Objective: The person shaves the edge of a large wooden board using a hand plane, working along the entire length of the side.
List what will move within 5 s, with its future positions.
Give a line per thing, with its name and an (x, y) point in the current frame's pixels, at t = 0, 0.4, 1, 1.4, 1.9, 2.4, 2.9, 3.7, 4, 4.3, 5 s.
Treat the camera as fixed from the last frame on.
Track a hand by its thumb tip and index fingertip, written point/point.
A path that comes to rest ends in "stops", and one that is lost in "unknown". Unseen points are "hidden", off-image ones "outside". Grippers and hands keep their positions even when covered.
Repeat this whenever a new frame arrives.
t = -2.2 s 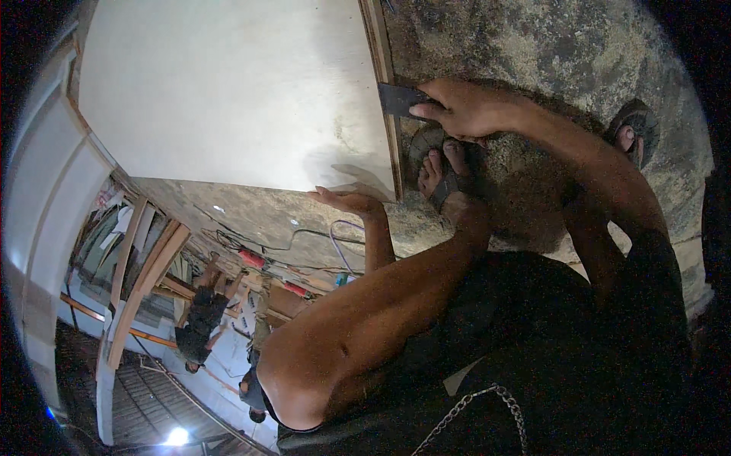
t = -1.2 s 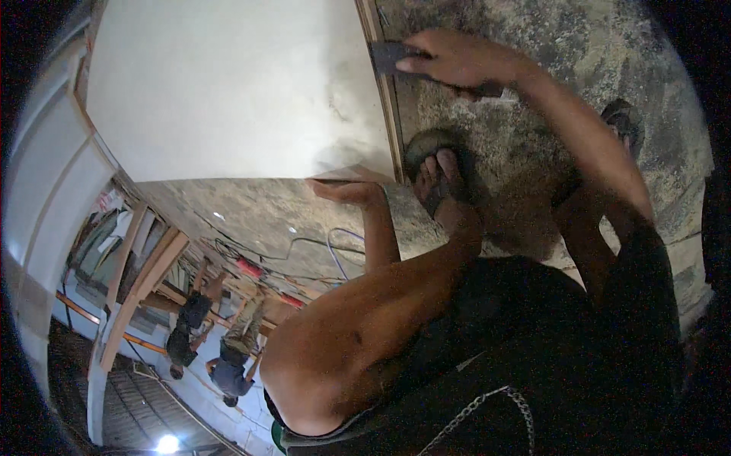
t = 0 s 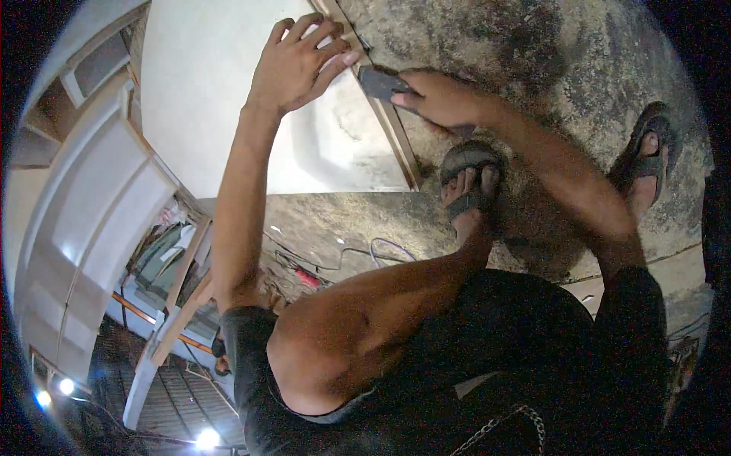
dark flat metal plane blade: (385, 85) (387, 89) (415, 89) (400, 101) (403, 109) (408, 95) (414, 101) (401, 105) stops
left hand: (343, 46)/(341, 28) (358, 55)/(347, 39) (373, 53)/(354, 45) (371, 47)/(352, 41) (373, 47)/(352, 44) (300, 100)/(276, 82) (311, 180)/(317, 186) (311, 178)/(306, 182) (351, 85)/(345, 60) (356, 86)/(358, 72) (380, 81)/(368, 73)
right hand: (394, 98)/(407, 98) (396, 101)/(400, 89) (437, 103)/(436, 82) (419, 116)/(416, 99) (423, 120)/(424, 110) (429, 101)/(428, 91) (430, 101)/(436, 96) (413, 108)/(420, 104) (418, 117)/(422, 107) stops

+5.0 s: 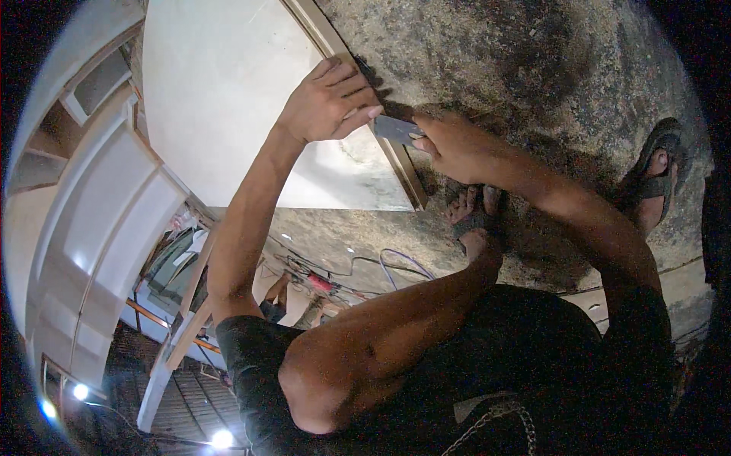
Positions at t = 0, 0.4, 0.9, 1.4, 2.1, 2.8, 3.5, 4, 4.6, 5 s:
dark flat metal plane blade: (399, 131) (405, 129) (402, 125) (402, 124) (403, 119) (437, 71) (434, 84) (413, 108) (407, 116) (428, 122)
left hand: (378, 105)/(366, 97) (385, 105)/(366, 94) (387, 103)/(364, 91) (385, 101)/(360, 93) (383, 99)/(365, 85) (351, 168)/(356, 188) (359, 172)/(356, 193) (372, 201)/(379, 193) (359, 211)/(366, 201) (357, 204)/(364, 199)
right hand: (414, 139)/(417, 126) (419, 139)/(423, 127) (415, 132)/(419, 122) (415, 133)/(419, 122) (418, 127)/(426, 118) (450, 95)/(430, 72) (436, 101)/(449, 90) (420, 118)/(431, 119) (416, 126)/(417, 121) (443, 132)/(440, 122)

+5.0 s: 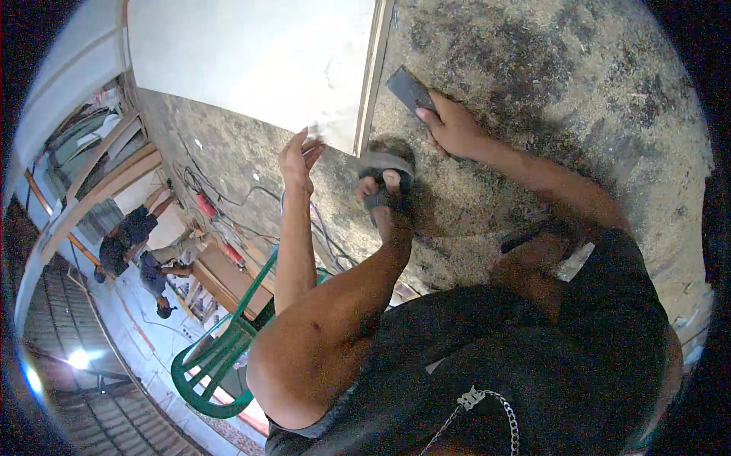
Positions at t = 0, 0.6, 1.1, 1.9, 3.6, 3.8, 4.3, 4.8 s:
dark flat metal plane blade: (411, 92) (384, 115) (387, 120) (386, 125) (378, 120) stops
left hand: (303, 127)/(309, 127) (308, 137)/(302, 132) (381, 134)/(321, 87) (408, 133)/(358, 68) unknown
right hand: (419, 105)/(419, 97) (388, 130)/(393, 125) (392, 137)/(401, 121) (387, 152)/(401, 131) (383, 144)/(392, 126) (387, 142)/(392, 128) (392, 137)/(398, 127) (393, 135)/(400, 129)

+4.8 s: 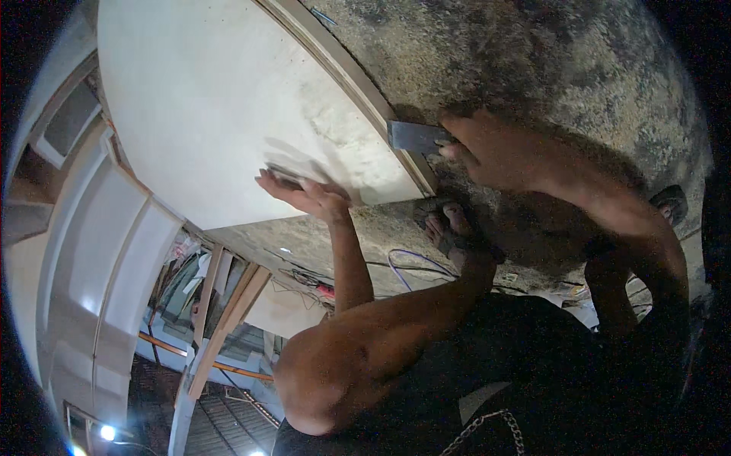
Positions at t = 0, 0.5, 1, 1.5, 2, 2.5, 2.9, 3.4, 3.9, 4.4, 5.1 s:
dark flat metal plane blade: (416, 137) (420, 149) (447, 145) (463, 174) (444, 186) (440, 181) (440, 178) (450, 179) (447, 176) (442, 175) (444, 171)
left hand: (306, 175)/(258, 174) (320, 181)/(270, 159) (308, 192)/(295, 201) (329, 187)/(303, 190) (429, 188)/(341, 186) (461, 177)/(356, 163) (443, 178)/(350, 166) (341, 175)/(281, 153) (338, 171)/(283, 150) stops
right hand: (446, 149)/(448, 133) (439, 161)/(451, 164) (468, 162)/(468, 131) (483, 191)/(481, 151) (466, 204)/(460, 171) (466, 201)/(460, 172) (460, 195)/(454, 164) (465, 192)/(459, 162) (455, 193)/(464, 185) (450, 187)/(454, 163) (446, 185)/(448, 154)

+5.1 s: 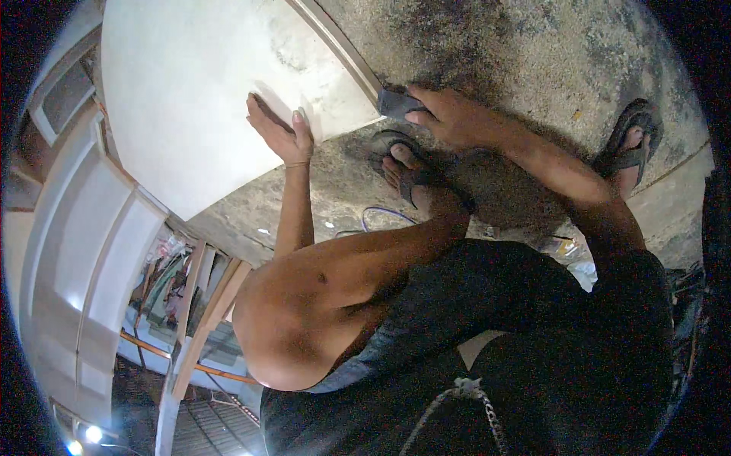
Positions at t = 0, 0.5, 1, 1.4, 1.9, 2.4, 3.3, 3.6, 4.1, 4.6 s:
dark flat metal plane blade: (401, 105) (396, 108) (390, 103) (396, 101) (395, 100) (391, 101) (393, 101) (384, 93) (395, 99) (383, 93)
right hand: (402, 115)/(404, 92) (401, 115)/(397, 104) (398, 114)/(397, 89) (389, 109)/(393, 103) (399, 105)/(402, 100) (395, 104)/(409, 99) (400, 105)/(408, 105) (391, 94)/(407, 85) (399, 106)/(412, 84) (390, 100)/(392, 75)

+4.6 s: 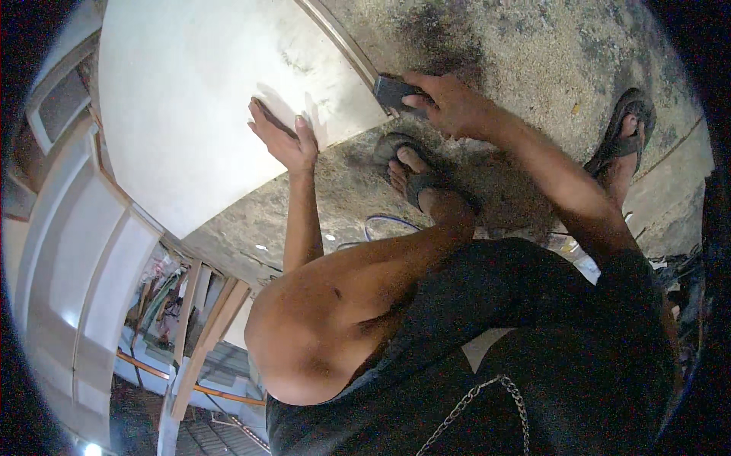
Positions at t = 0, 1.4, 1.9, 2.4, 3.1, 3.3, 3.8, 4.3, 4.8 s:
left hand: (301, 112)/(253, 102) (313, 110)/(261, 97) (310, 110)/(260, 98) (312, 110)/(260, 98) (302, 112)/(259, 99) (305, 111)/(261, 98) stops
right hand: (405, 100)/(405, 77) (403, 100)/(402, 86) (405, 107)/(413, 85) (395, 95)/(404, 81) (416, 107)/(423, 74) (412, 110)/(409, 77) (413, 107)/(419, 80) (410, 86)/(412, 75) (397, 86)/(401, 76)

